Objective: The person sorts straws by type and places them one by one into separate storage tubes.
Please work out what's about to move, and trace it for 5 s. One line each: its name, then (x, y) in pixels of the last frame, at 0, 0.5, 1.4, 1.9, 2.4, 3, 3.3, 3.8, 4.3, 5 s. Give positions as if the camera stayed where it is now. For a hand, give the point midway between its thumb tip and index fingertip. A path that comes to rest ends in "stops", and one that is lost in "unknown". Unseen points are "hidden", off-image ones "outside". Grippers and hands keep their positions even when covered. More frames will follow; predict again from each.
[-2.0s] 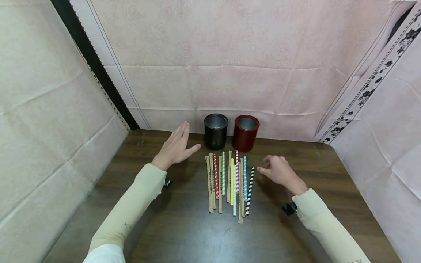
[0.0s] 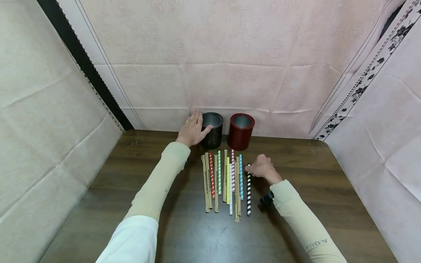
black and white striped straw: (249, 191) (251, 179) (249, 132) (240, 105) (225, 99) (213, 109) (212, 116) (217, 123) stops
right hand: (247, 171) (248, 160) (248, 111) (243, 90) (227, 86) (213, 97) (210, 100) (223, 103) (247, 111) (248, 144)

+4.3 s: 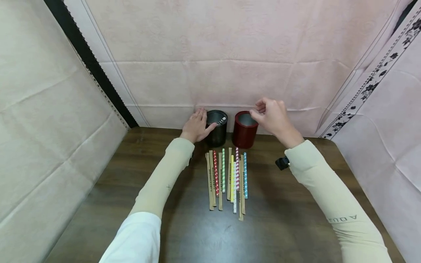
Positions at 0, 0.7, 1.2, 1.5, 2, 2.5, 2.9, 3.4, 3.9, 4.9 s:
blue patterned straw: (245, 175) (245, 175) (245, 175) (245, 175) (245, 175) (247, 174) (247, 174) (248, 173) (251, 163) (246, 115)
right hand: (252, 109) (253, 142) (248, 153) (246, 157) (246, 160) (245, 156) (244, 157) (246, 155) (248, 146) (246, 95)

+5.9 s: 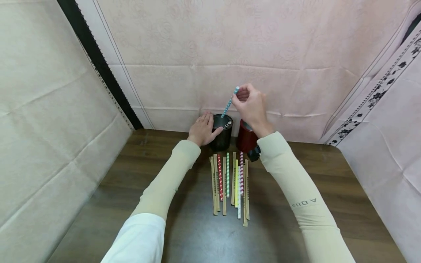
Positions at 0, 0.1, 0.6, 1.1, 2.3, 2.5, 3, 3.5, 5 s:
blue patterned straw: (230, 103) (227, 105) (231, 122) stops
brown paper-wrapped straw: (247, 189) (247, 189) (247, 189) (247, 189) (247, 189) (247, 189) (247, 189) (249, 191) (260, 190)
right hand: (234, 93) (231, 96) (229, 102) (239, 110) (242, 143) (241, 147) (241, 158) (241, 159) (237, 152)

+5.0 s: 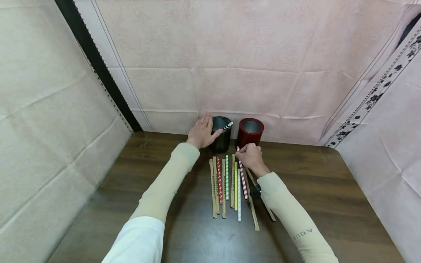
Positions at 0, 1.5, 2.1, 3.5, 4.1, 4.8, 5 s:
pink and white striped straw: (242, 173) (243, 131) (237, 108) (229, 124) stops
right hand: (236, 154) (244, 121) (243, 98) (233, 107) (242, 120) (243, 158) (244, 165)

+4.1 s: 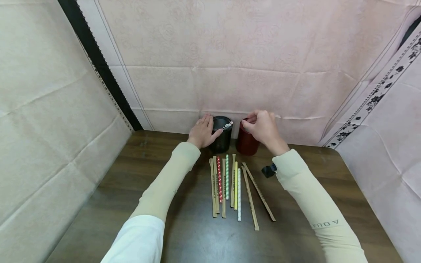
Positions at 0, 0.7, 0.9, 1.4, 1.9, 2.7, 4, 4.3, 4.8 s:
pale white patterned straw: (239, 194) (239, 194) (239, 194) (239, 194) (239, 195) (242, 194) (249, 180) (250, 169) (251, 151)
right hand: (243, 120) (244, 157) (245, 164) (242, 173) (241, 173) (239, 174) (246, 159) (246, 146) (250, 128)

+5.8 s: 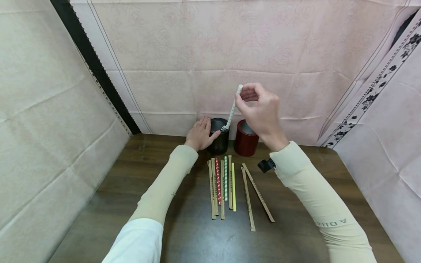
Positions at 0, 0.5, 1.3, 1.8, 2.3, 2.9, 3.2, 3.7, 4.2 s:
pale white patterned straw: (234, 107) (225, 106) (212, 128) stops
right hand: (238, 92) (229, 95) (229, 110) (239, 124) (240, 140) (237, 160) (235, 165) (234, 168) (231, 168)

